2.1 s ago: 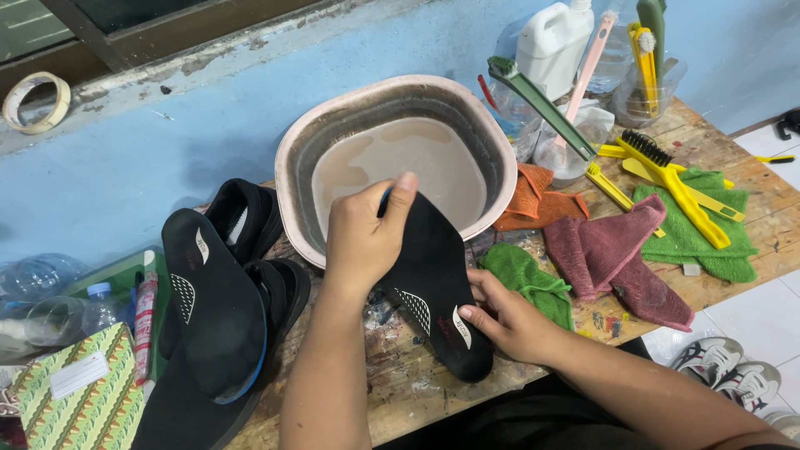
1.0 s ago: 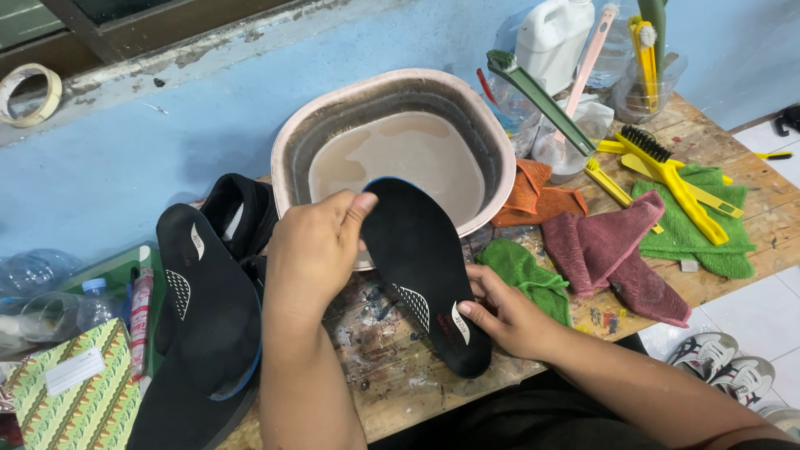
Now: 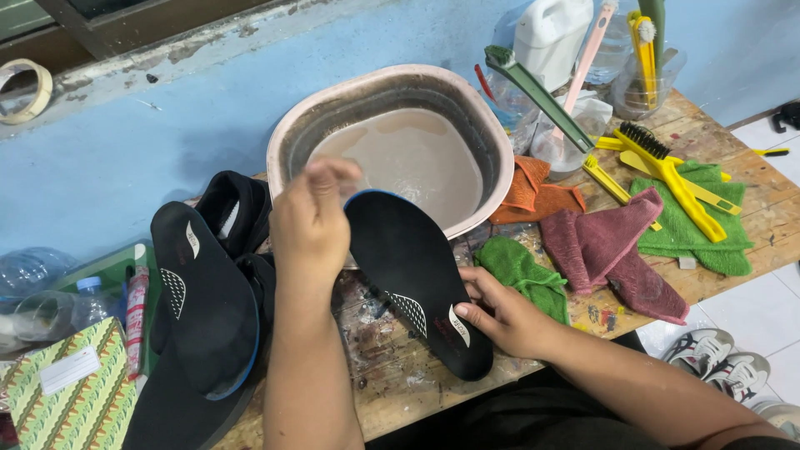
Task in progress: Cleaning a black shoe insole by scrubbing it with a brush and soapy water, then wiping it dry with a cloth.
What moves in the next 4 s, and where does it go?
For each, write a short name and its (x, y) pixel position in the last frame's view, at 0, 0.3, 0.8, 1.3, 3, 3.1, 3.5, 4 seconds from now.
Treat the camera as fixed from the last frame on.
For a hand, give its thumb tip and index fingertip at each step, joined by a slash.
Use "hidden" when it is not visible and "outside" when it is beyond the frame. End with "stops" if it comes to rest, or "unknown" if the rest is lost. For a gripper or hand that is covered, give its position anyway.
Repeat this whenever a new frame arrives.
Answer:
black insole with blue underside: (419, 280) (432, 294) (426, 296) (421, 310) (449, 349) (452, 356) (434, 362) (450, 331)
slim yellow brush: (614, 188) (614, 188) (614, 188) (614, 188) (498, 331) (452, 348) (402, 339) (387, 384)
left hand: (325, 168)/(357, 180) (474, 229)/(431, 165) (418, 204)/(388, 229) (355, 189)/(389, 138) (400, 397)/(374, 340) (402, 394)/(376, 341) (403, 397)/(371, 339) (400, 397)/(366, 341)
right hand: (452, 308)/(437, 273) (459, 307)/(446, 278) (461, 300)/(446, 275) (476, 299)/(458, 288) (554, 317)/(537, 308) (482, 353)/(456, 337) (431, 350)/(417, 336) (427, 382)/(409, 371)

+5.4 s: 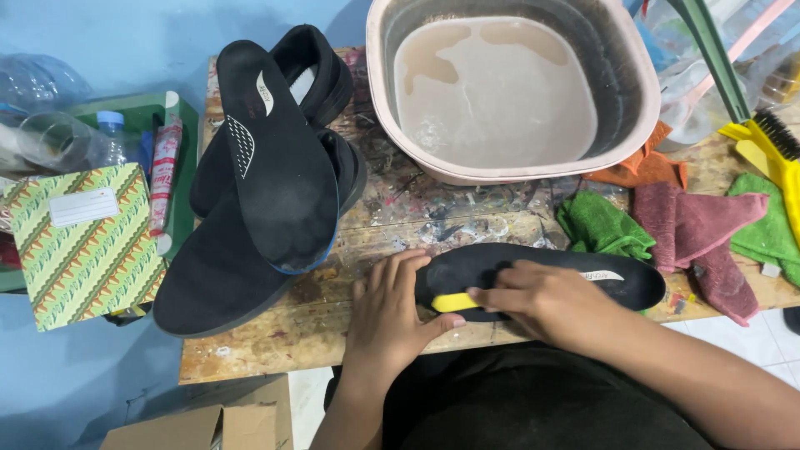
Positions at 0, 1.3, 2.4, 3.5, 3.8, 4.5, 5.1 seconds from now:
black insole with blue underside: (531, 265) (526, 284) (531, 293) (444, 302) (427, 324) (434, 318) (429, 314)
slim yellow brush: (485, 300) (540, 258) (606, 301) (526, 308) (558, 287) (523, 254) (479, 332)
left hand: (466, 320)/(429, 261) (465, 316)/(428, 260) (439, 286)/(427, 249) (461, 379)/(465, 368) (423, 401)/(449, 376) (394, 383)/(427, 366) (384, 372)/(393, 328)
right hand: (499, 309)/(473, 292) (553, 282)/(531, 263) (602, 314)/(593, 264) (524, 325)/(509, 321) (571, 292)/(546, 276) (518, 279)/(502, 255) (489, 335)/(464, 316)

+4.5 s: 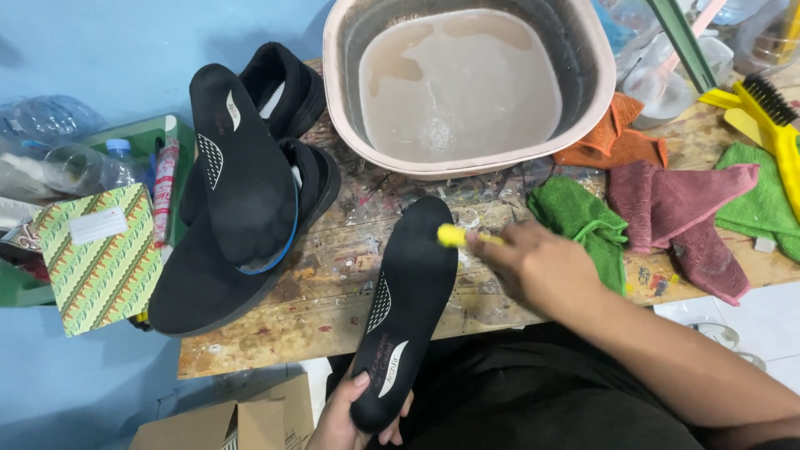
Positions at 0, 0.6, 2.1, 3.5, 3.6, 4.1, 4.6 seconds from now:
black insole with blue underside: (408, 310) (406, 306) (414, 297) (420, 304) (420, 285) (427, 305) (453, 269)
slim yellow brush: (490, 243) (448, 321) (449, 304) (454, 245) (422, 311) (526, 223) (586, 253)
left hand: (365, 373)/(404, 357) (359, 363)/(373, 322) (362, 358)/(382, 315) (356, 351)/(395, 316) (359, 350)/(403, 325) (378, 372)/(390, 321) (430, 344)/(385, 289)
right hand: (487, 267)/(470, 245) (458, 323)/(433, 306) (461, 302)/(434, 285) (459, 267)/(435, 243) (444, 321)/(411, 301) (537, 236)/(516, 211) (594, 251)/(575, 252)

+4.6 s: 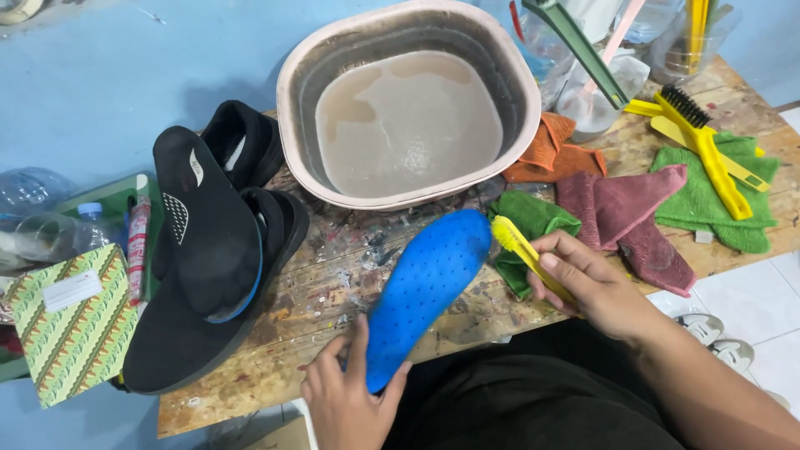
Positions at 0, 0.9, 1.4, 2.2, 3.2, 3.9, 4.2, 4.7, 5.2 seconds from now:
black insole with blue underside: (422, 290) (437, 289) (435, 289) (448, 260) (458, 300) (401, 297) (422, 294) (439, 318) (448, 315)
slim yellow brush: (535, 262) (454, 315) (473, 270) (528, 311) (578, 211) (582, 218) stops
left hand: (408, 366)/(358, 317) (429, 362)/(382, 320) (429, 362)/(382, 319) (469, 311)/(449, 261) (448, 333)/(411, 276) (418, 335)/(423, 288) (440, 324)/(436, 293) (404, 292)/(402, 300) (423, 312)/(390, 284)
right hand: (544, 259)/(528, 262) (475, 315)/(448, 296) (482, 288)/(467, 274) (535, 296)/(502, 314) (576, 235)/(586, 193) (499, 343)/(478, 289) (476, 364)/(451, 331) (495, 355)/(470, 333) (511, 360)/(496, 351)

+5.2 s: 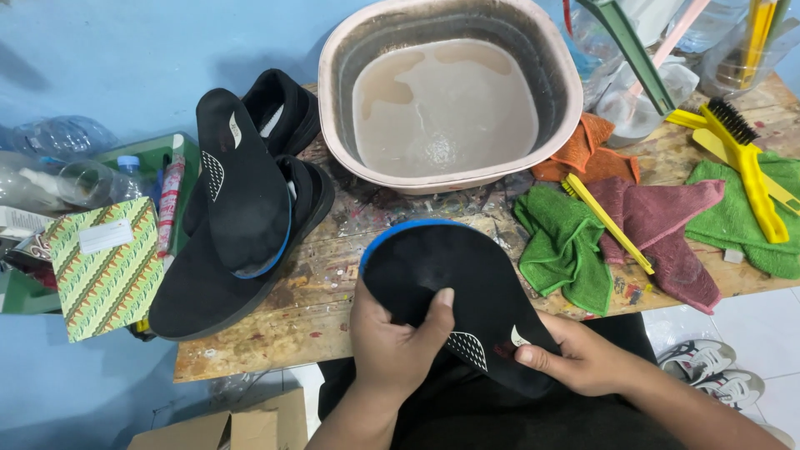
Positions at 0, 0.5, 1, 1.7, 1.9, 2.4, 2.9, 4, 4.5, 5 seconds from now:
black insole with blue underside: (465, 300) (463, 299) (466, 296) (467, 290) (488, 296) (485, 289) (433, 265) (453, 291) (472, 295) (487, 304)
long green brush: (631, 50) (631, 50) (631, 50) (631, 50) (631, 50) (631, 50) (631, 50) (620, 181) (527, 302) (567, 211)
left hand: (444, 292)/(413, 261) (426, 269)/(415, 244) (443, 271)/(410, 233) (402, 278)/(496, 262) (433, 268)/(497, 240) (441, 256)/(504, 248) (392, 263)/(454, 231) (412, 274)/(483, 275) (435, 276)/(504, 298) (449, 289)/(514, 309)
right hand: (522, 353)/(506, 344) (521, 354)/(507, 345) (522, 355)/(503, 343) (578, 326)/(545, 276) (496, 337)/(480, 248) (498, 349)/(473, 279) (553, 281)/(540, 258) (641, 238)/(639, 212) (551, 305)/(546, 280) (585, 243)/(598, 233)

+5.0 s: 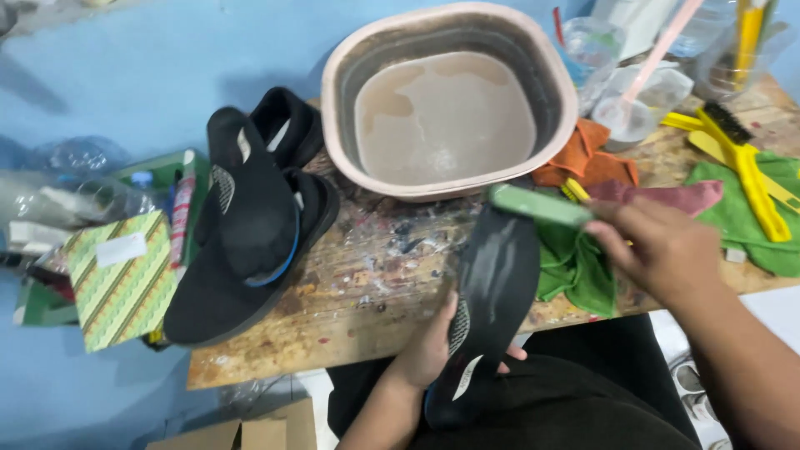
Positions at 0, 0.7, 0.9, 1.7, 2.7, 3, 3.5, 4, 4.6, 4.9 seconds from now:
black insole with blue underside: (490, 306) (475, 308) (485, 297) (477, 303) (472, 299) (464, 300) (450, 287) (434, 290) (419, 291) (413, 290)
long green brush: (565, 214) (562, 268) (539, 308) (562, 217) (541, 284) (521, 277) (488, 353) (509, 281) (657, 48) (613, 42)
left hand: (452, 292)/(517, 311) (441, 291)/(505, 298) (445, 293)/(476, 278) (440, 289)/(500, 303) (437, 280)/(487, 282) (431, 277)/(489, 286) (414, 276)/(481, 272) (398, 286)/(464, 273) (388, 310)/(453, 275) (390, 315)/(449, 273)
right hand: (584, 245)/(597, 235) (580, 282)/(583, 265) (562, 313)/(565, 295) (579, 241)/(583, 228) (562, 293)/(558, 273) (539, 291)/(548, 272) (508, 344)/(524, 324) (529, 292)/(552, 278) (668, 75)/(674, 57) (621, 63)/(631, 48)

